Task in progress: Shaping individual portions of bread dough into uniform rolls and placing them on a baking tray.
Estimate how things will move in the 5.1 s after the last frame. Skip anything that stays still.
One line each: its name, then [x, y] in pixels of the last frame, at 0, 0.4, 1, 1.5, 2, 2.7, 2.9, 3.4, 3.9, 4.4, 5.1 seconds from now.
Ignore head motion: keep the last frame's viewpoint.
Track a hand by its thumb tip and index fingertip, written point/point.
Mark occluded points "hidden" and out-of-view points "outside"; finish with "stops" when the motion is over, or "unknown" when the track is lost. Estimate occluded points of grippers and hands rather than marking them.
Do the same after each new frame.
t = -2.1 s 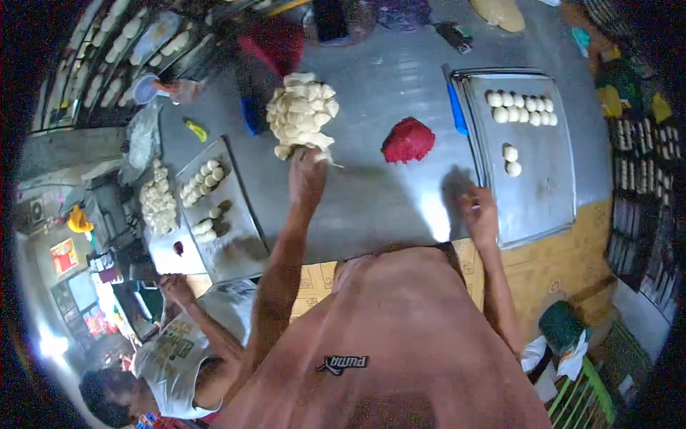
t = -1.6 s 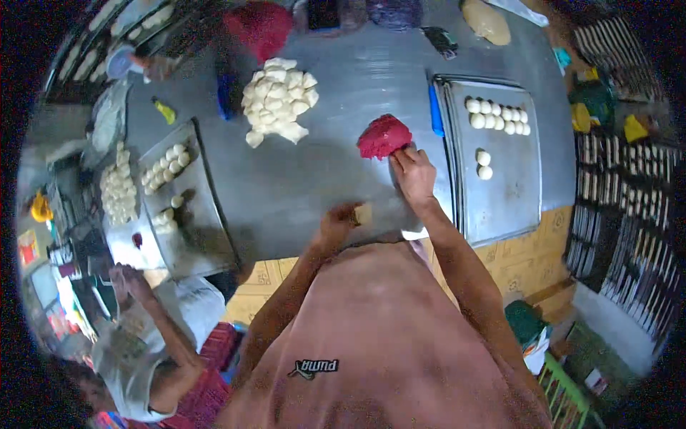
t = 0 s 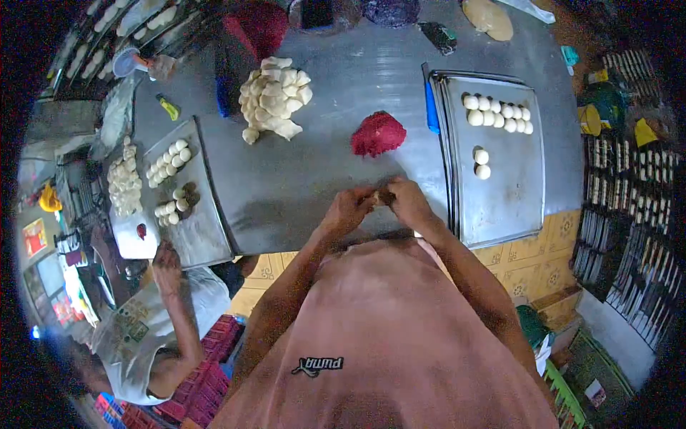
white dough piece: [377, 198] [383, 205] [419, 193] [492, 159] stops
white dough piece: [250, 135] [250, 135] [250, 135] [250, 135] [325, 191] [361, 175] [365, 176] [368, 189] [380, 200] [387, 207] [470, 185]
left hand: [372, 200]/[374, 199] [382, 213]/[386, 193] [387, 194]/[388, 181] [303, 157]/[298, 147] [326, 199]/[326, 189] [363, 181]/[368, 180] [362, 176]/[368, 176] [370, 197]/[373, 190] [375, 200]/[376, 203] [376, 219]/[381, 199] [400, 192]/[401, 180]
right hand: [383, 197]/[381, 192] [384, 203]/[383, 199] [413, 193]/[414, 184] [495, 162]/[498, 153] [404, 168]/[405, 157] [379, 190]/[374, 185] [381, 197]/[376, 174] [375, 198]/[371, 184] [382, 199]/[385, 196] [379, 205]/[377, 199] [464, 179]/[467, 174]

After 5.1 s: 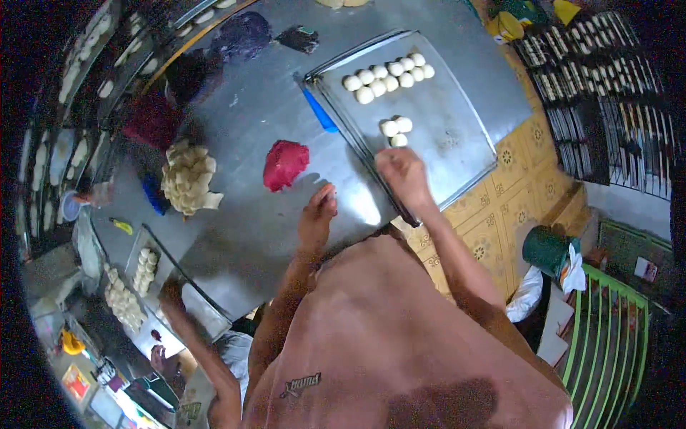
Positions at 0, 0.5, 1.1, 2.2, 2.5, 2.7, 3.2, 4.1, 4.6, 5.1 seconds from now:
white dough piece: [388, 163] [414, 135] stops
white dough piece: hidden hidden [202, 200] [292, 211] [301, 216] [306, 211] [324, 220] [336, 212] [415, 118] [416, 120]
left hand: [331, 202]/[330, 190] [243, 198]/[242, 192] [213, 201]/[205, 195] [288, 209]/[299, 205] [306, 215]/[309, 207] [310, 216]/[307, 206] [319, 219]/[322, 220] [328, 208]/[323, 195] [281, 203]/[280, 193] [209, 170]/[204, 167]
right hand: [382, 160]/[385, 153] [422, 126]/[427, 116] [337, 189]/[332, 178] [323, 219]/[310, 207] [311, 214]/[305, 205] [315, 210]/[306, 199] [326, 215]/[323, 208] [341, 213]/[334, 200] [414, 116]/[414, 108] [349, 191]/[346, 183]

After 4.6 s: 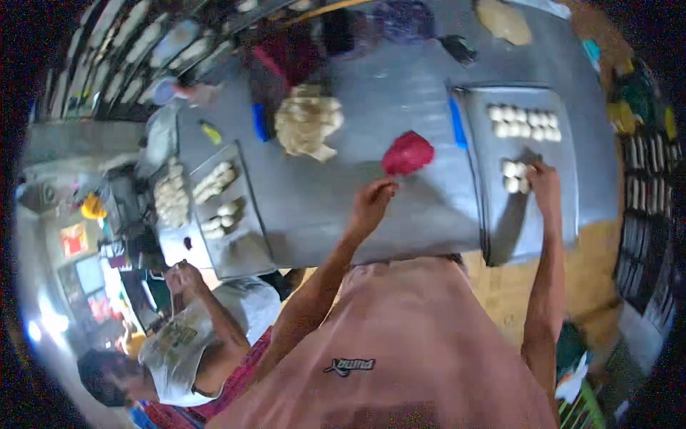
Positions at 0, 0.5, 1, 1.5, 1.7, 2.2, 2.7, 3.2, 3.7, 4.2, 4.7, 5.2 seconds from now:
white dough piece: hidden [322, 121] [392, 244] [400, 203] [407, 213] [407, 211] [420, 218] [417, 210] [495, 204] [533, 184] stops
white dough piece: hidden hidden hidden hidden hidden hidden hidden hidden hidden hidden [314, 102] [389, 237]
pinch of red filling: hidden hidden [431, 155] [403, 196] [409, 210] hidden hidden hidden hidden hidden hidden hidden
left hand: [385, 186]/[387, 177] [335, 124]/[331, 118] [393, 252]/[391, 245] [404, 210]/[411, 200] [406, 210]/[411, 206] [409, 207]/[414, 203] [411, 220]/[411, 217] [410, 217]/[408, 196] [438, 210]/[439, 200] [390, 191]/[392, 184] [329, 102]/[328, 96] [395, 243]/[392, 231]
right hand: [530, 168]/[531, 161] [451, 206]/[451, 197] [431, 161]/[429, 153] [423, 213]/[412, 199] [423, 213]/[420, 202] [417, 216]/[413, 203] [420, 221]/[424, 222] [420, 210]/[419, 206] [489, 203]/[489, 201] [535, 179]/[540, 173] [456, 212]/[457, 204] [438, 160]/[434, 148]

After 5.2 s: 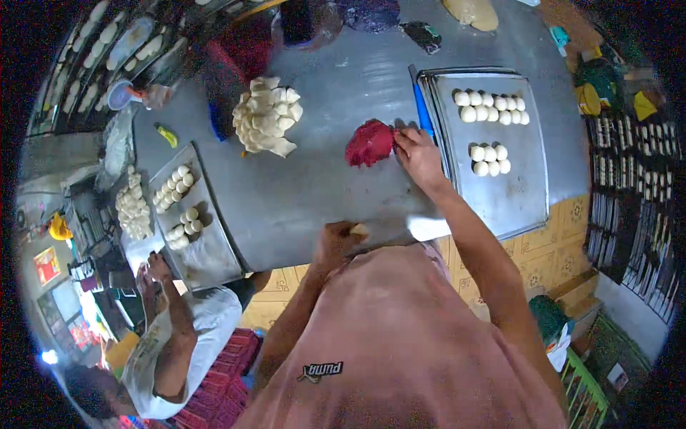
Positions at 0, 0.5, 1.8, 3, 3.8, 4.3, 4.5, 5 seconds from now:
white dough piece: [359, 231] [371, 191] [388, 210] [518, 156] stops
white dough piece: hidden hidden hidden hidden [290, 142] [366, 216] [365, 198] [377, 198]
pinch of red filling: [394, 135] [384, 186] hidden hidden hidden hidden hidden hidden
pinch of red filling: hidden hidden hidden hidden hidden [390, 160] [375, 190] [379, 200]
left hand: [365, 236]/[360, 224] [371, 199]/[375, 193] [381, 209]/[379, 209] [402, 187]/[400, 181] [301, 148]/[291, 139] [369, 220]/[365, 216] [365, 198]/[368, 199] [377, 207]/[382, 202]
right hand: [403, 147]/[399, 136] [382, 189]/[381, 187] [392, 212]/[394, 204] [516, 157]/[519, 151] [413, 189]/[409, 178] [391, 161]/[394, 156] [384, 192]/[382, 191] [384, 203]/[383, 193]

